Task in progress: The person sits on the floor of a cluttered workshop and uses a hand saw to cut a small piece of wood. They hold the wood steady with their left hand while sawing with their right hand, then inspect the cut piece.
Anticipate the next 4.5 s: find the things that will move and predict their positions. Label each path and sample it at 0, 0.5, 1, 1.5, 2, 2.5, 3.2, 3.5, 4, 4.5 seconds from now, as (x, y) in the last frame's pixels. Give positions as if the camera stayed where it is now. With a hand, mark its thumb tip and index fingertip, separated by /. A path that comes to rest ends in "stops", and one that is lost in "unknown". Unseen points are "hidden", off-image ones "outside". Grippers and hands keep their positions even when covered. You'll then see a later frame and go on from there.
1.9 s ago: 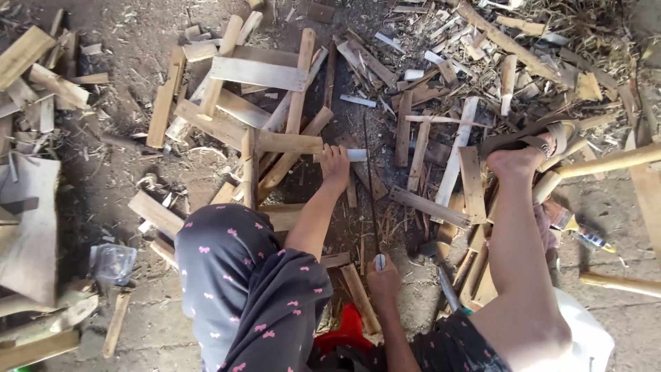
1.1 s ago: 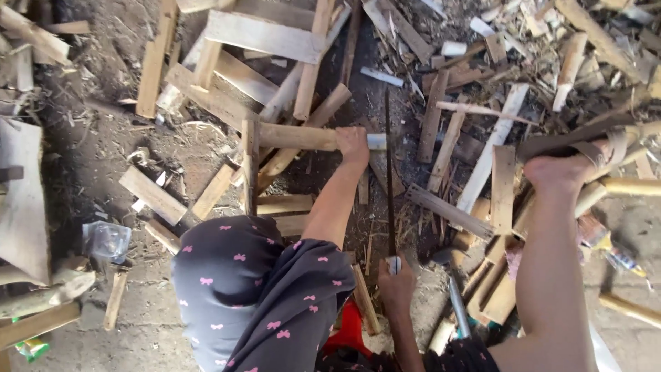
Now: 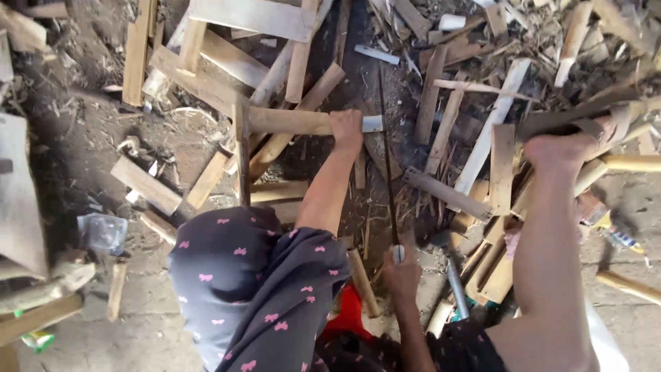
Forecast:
hand saw with white handle: (389, 170) (381, 178) (381, 177) (380, 177) (383, 183) (406, 173) (381, 156) stops
short white piece of wood: (353, 124) (345, 126) (344, 128) (341, 130) (344, 132) stops
left hand: (347, 134)/(353, 128) (348, 135)/(346, 121) (355, 108)/(352, 129) (353, 111)/(348, 131) (362, 116)/(353, 123) (363, 117)/(357, 124) (361, 116)/(355, 123) (361, 115)/(352, 118) (369, 113)/(364, 120) (369, 109)/(362, 118)
right hand: (386, 253)/(395, 240) (376, 254)/(388, 241) (377, 255)/(387, 240) (377, 255)/(391, 242) (379, 261)/(392, 248) (390, 257)/(407, 244) (374, 233)/(385, 221) (373, 235)/(381, 223) (374, 232)/(381, 220) (374, 232)/(382, 218)

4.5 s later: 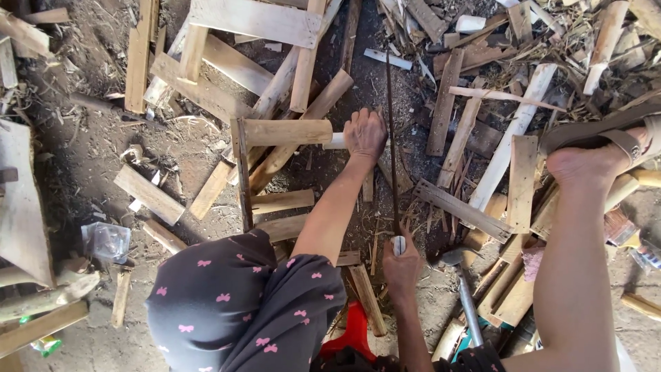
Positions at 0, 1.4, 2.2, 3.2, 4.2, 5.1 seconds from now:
hand saw with white handle: (393, 160) (397, 167) (411, 172) (396, 197) (432, 199) (398, 155)
right hand: (385, 245)/(393, 229) (388, 255)/(402, 239) (399, 257)/(416, 244) (387, 281)/(400, 267) (429, 303)/(419, 314) (391, 242)/(400, 235)

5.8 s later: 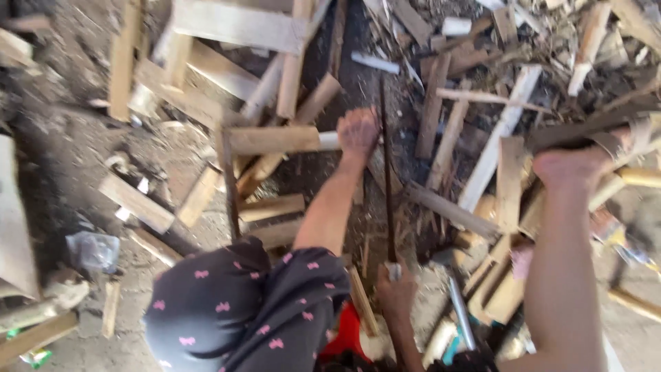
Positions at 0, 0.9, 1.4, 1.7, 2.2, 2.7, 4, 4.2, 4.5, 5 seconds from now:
hand saw with white handle: (388, 181) (406, 185) (389, 154) (392, 157) (387, 150) (386, 154) (387, 188) (387, 186) (387, 174) (388, 173)
small slatted wooden stool: (245, 178) (245, 178) (245, 178) (245, 178) (245, 178) (245, 178) (245, 178) (252, 180) (260, 167) (287, 157)
short white piece of wood: (348, 139) (350, 146) (346, 146) (349, 145) (347, 144) (348, 146) (353, 178) stops
left hand: (373, 107)/(368, 121) (370, 121)/(367, 129) (373, 121)/(368, 130) (374, 122)/(369, 130) (375, 123)/(369, 130) (372, 122)/(369, 131) (334, 244)/(325, 238) (232, 260)/(257, 237) (225, 223)/(245, 211) (290, 225)/(271, 206)
right hand: (382, 269)/(398, 255) (398, 278)/(414, 269) (386, 235)/(400, 225) (388, 239)/(399, 228) (385, 234)/(395, 223) (380, 233)/(394, 222) (379, 264)/(397, 245) (377, 260)/(396, 241) (379, 248)/(395, 236) (378, 252)/(392, 238)

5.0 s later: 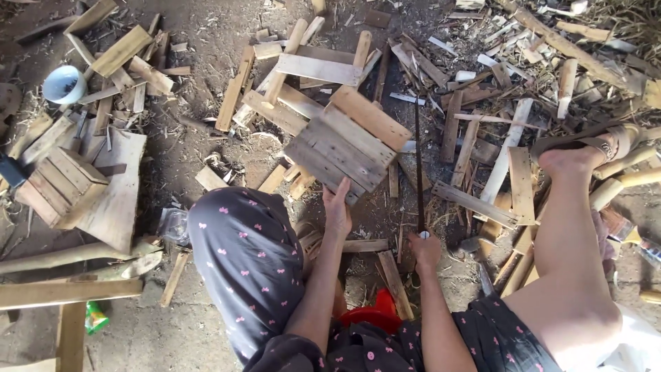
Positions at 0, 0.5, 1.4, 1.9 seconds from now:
small slatted wooden stool: (346, 145) (348, 159) (367, 190) (356, 164)
left hand: (349, 180)/(333, 171) (312, 174)/(319, 172) (322, 193)/(329, 196) (318, 171)/(320, 175)

